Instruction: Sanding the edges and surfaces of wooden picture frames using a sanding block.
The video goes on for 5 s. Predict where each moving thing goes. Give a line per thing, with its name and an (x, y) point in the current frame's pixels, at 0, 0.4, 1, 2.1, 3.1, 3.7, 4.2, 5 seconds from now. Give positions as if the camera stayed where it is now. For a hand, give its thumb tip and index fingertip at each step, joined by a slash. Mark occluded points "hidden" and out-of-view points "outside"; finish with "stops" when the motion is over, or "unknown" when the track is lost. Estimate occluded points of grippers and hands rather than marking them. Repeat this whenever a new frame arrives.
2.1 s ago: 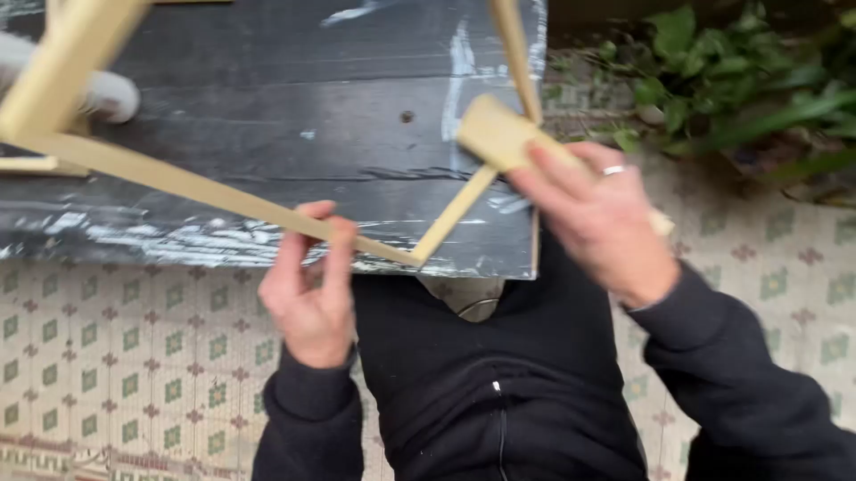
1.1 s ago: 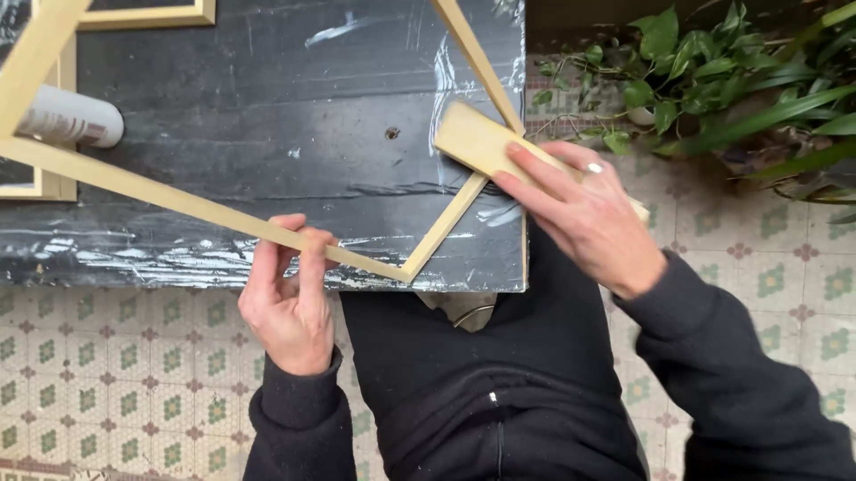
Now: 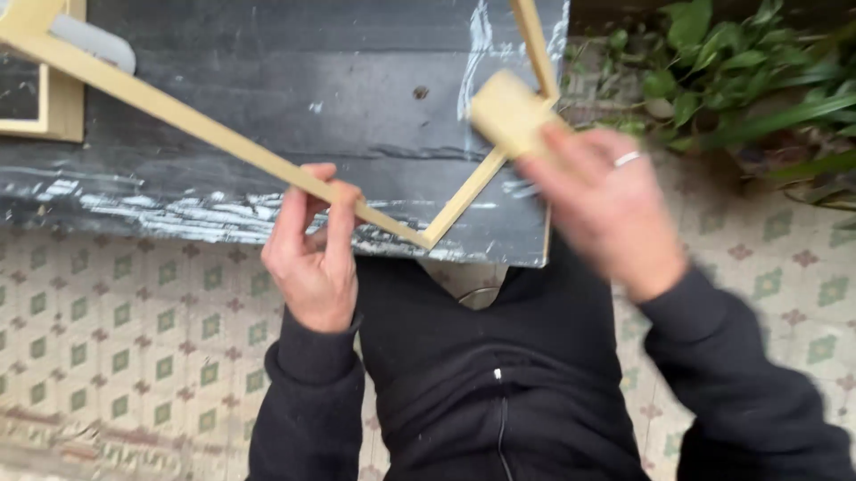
light wooden picture frame: (314, 67) (334, 78) (365, 98) (381, 114) (381, 107) (320, 84) (347, 120) (387, 58)
wooden sanding block: (555, 154) (491, 237) (477, 250) (471, 253) (516, 205) (687, 251) (663, 246) (758, 339)
left hand: (348, 194)/(332, 171) (347, 191)/(327, 163) (348, 189)/(326, 157) (358, 193)/(330, 159) (357, 191)/(330, 158) (372, 227)/(339, 199) (420, 248)/(388, 214) (380, 365)/(350, 303)
right hand: (558, 192)/(527, 156) (501, 279)/(462, 241) (484, 295)/(451, 258) (476, 301)/(446, 263) (515, 242)/(491, 200) (682, 293)/(682, 290) (657, 284)/(667, 243) (680, 291)/(707, 243)

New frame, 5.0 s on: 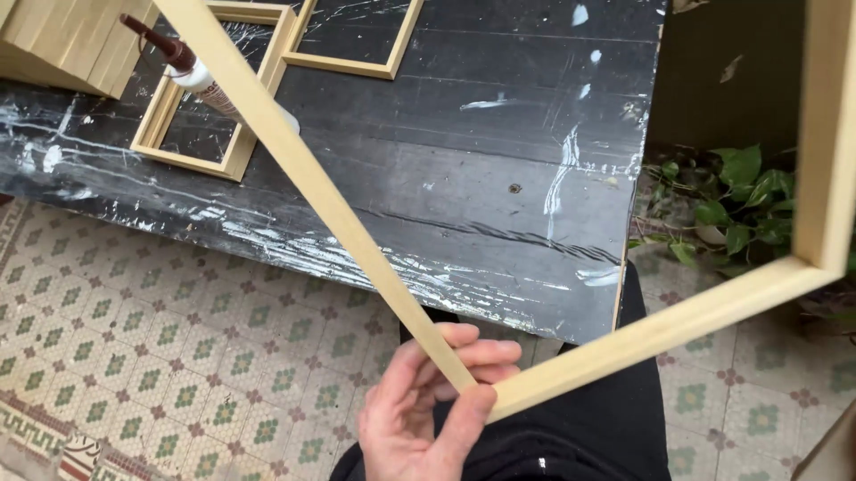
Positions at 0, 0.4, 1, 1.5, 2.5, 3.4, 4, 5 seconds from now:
light wooden picture frame: (535, 160) (525, 153) (567, 209) (553, 218) (562, 218) (580, 209) stops
wooden sanding block: (832, 452) (826, 448) (565, 301) (517, 279) (511, 298) (533, 281) (539, 278) (612, 277)
left hand: (487, 388)/(468, 332) (463, 349)/(449, 290) (508, 277)/(491, 221) (467, 301)/(450, 268) (461, 303)/(451, 273) (459, 307)/(448, 276) (457, 304)/(450, 275) (463, 305)/(450, 283)
right hand: (747, 393)/(774, 349) (772, 387)/(806, 347) (554, 338)/(537, 296) (519, 322)/(499, 283) (536, 345)/(510, 304) (565, 327)/(537, 287) (562, 323)/(536, 280) (615, 289)/(590, 251)

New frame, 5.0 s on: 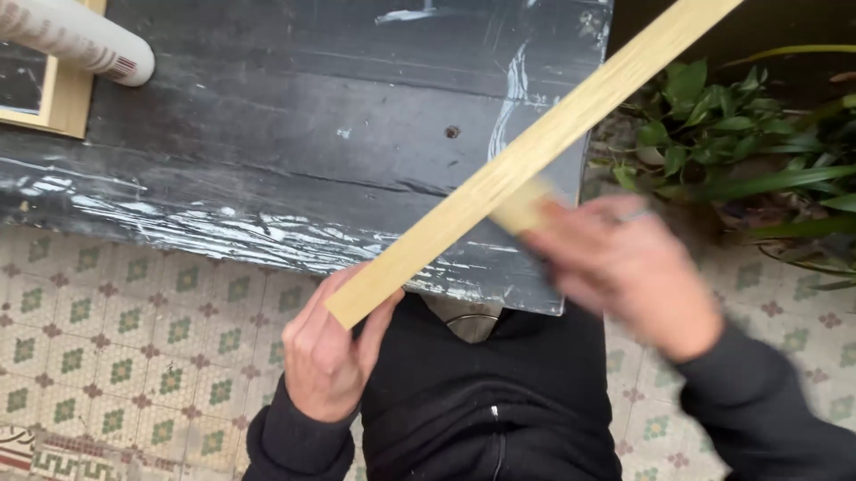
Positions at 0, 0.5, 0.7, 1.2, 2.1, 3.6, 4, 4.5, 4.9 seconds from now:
light wooden picture frame: (528, 158) (523, 156) (531, 158) (518, 161) (520, 167) (508, 172) (508, 167) (496, 176) (492, 147)
wooden sanding block: (562, 238) (532, 191) (625, 162) (572, 205) (641, 166) (648, 155) (618, 183) (633, 148) (599, 190)
left hand: (392, 292)/(373, 270) (390, 293)/(370, 275) (392, 294)/(379, 275) (389, 294)/(375, 276) (389, 298)/(374, 280) (382, 308)/(361, 282) (384, 305)/(363, 276) (382, 303)/(364, 277) (383, 286)/(369, 256)
right hand: (565, 251)/(538, 210) (546, 241)/(523, 192) (593, 213)/(573, 172) (588, 243)/(562, 193) (622, 201)/(613, 155) (620, 202)/(609, 152) (623, 204)/(609, 159) (613, 206)/(596, 153) (607, 228)/(590, 180)

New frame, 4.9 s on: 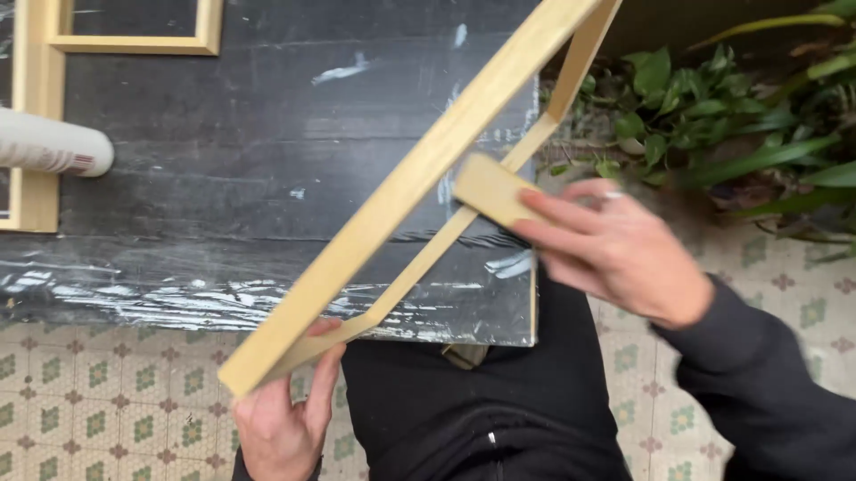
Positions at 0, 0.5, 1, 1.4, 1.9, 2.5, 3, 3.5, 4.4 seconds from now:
light wooden picture frame: (428, 194) (380, 151) (359, 153) (364, 147) (369, 146) (359, 159) (356, 165) (358, 168) (350, 185)
wooden sanding block: (542, 220) (558, 172) (558, 155) (549, 200) (508, 185) (491, 192) (501, 239) (461, 240) (454, 249)
left hand: (337, 346)/(317, 321) (293, 311)/(287, 288) (283, 305)/(277, 283) (286, 304)/(278, 283) (288, 295)/(282, 272) (293, 289)/(287, 273) stops
right hand: (558, 255)/(529, 214) (562, 223)/(538, 178) (560, 207)/(537, 168) (569, 230)/(541, 192) (527, 235)/(500, 192) (501, 248)/(475, 209) (507, 285)/(464, 244) (486, 277)/(450, 239) (460, 310)/(426, 275)

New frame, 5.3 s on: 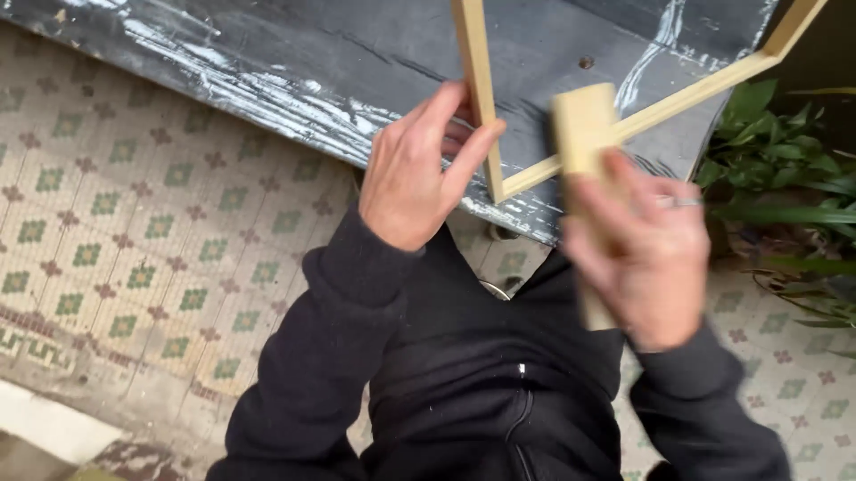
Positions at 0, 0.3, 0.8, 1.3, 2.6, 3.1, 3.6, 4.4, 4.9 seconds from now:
light wooden picture frame: (622, 47) (626, 55) (618, 52) (618, 47) (631, 47) (627, 50) (626, 11) (615, 36) (667, 53)
wooden sanding block: (595, 200) (567, 203) (556, 213) (550, 232) (547, 236) (565, 229) (683, 278) (581, 232) (620, 327)
left hand: (497, 126)/(478, 100) (502, 127)/(483, 100) (497, 124)/(479, 101) (501, 128)/(481, 103) (509, 128)/(490, 96) (506, 131)/(490, 95) (496, 140)/(484, 83) (518, 184)/(509, 136) (588, 211)/(577, 159)
right hand: (570, 245)/(567, 197) (547, 244)/(546, 199) (531, 251)/(534, 202) (535, 256)/(536, 212) (530, 268)/(537, 222) (545, 263)/(550, 213) (655, 313)/(666, 298) (552, 268)/(571, 216) (593, 371)/(613, 323)

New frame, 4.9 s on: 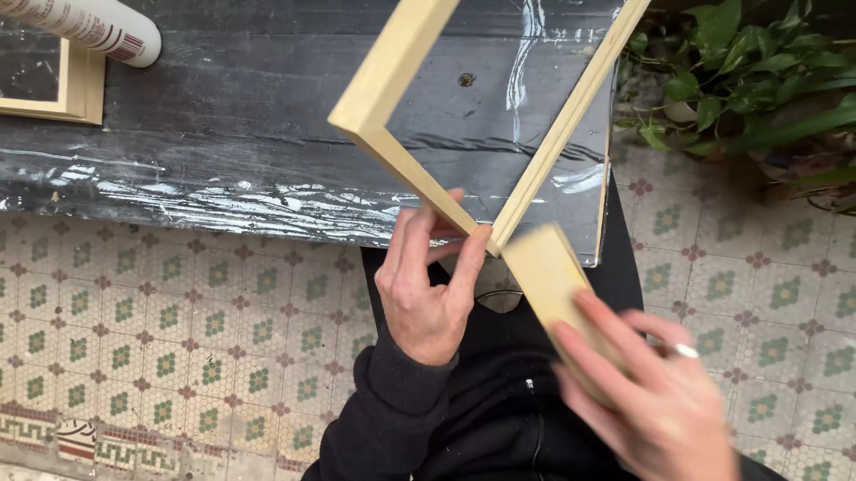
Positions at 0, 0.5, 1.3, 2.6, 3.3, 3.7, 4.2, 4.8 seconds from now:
light wooden picture frame: (488, 73) (467, 66) (392, 118) (426, 140) (375, 143) (237, 98) (543, 182) (478, 102)
wooden sanding block: (575, 327) (531, 263) (589, 276) (568, 256) (703, 253) (683, 228) (502, 235) (463, 212)
left hand: (484, 232)/(454, 190) (449, 206)/(425, 171) (439, 245)/(425, 222) (476, 266)/(492, 264) (391, 278)/(381, 265) outside/(5, 218) (377, 178)/(451, 43) (407, 245)/(384, 212)
right hand: (567, 378)/(559, 327) (522, 305)/(519, 261) (582, 314)/(582, 268) (592, 300)/(550, 252) (709, 299)/(698, 250) (687, 277)/(688, 232) (503, 275)/(471, 229) (477, 273)/(444, 229)

